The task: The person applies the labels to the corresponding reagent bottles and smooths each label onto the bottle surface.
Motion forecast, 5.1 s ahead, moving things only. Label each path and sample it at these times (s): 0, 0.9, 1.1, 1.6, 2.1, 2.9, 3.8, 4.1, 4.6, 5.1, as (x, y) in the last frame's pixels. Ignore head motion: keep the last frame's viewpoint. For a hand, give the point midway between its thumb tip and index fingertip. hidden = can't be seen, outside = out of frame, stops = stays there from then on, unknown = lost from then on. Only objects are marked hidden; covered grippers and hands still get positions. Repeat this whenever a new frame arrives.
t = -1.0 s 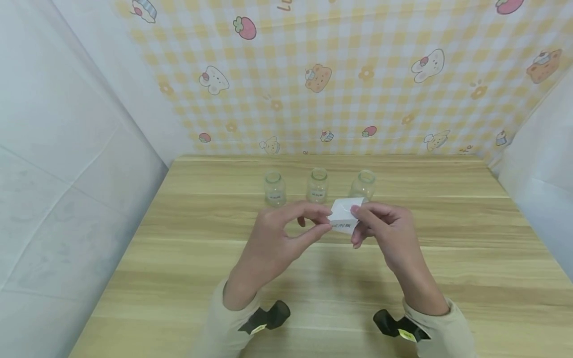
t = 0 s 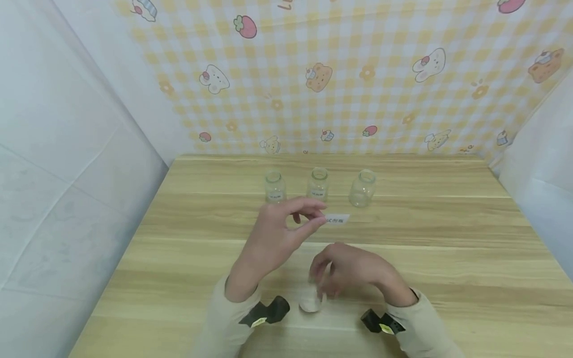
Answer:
small white printed label: (334, 219) (338, 212) (338, 211) (341, 208) (344, 208) (377, 179) (368, 201) stops
left hand: (323, 215) (324, 210) (323, 209) (326, 207) (331, 209) (365, 180) (361, 201) stops
right hand: (314, 284) (350, 213) (351, 212) (355, 210) (356, 210) (387, 184) (372, 203) stops

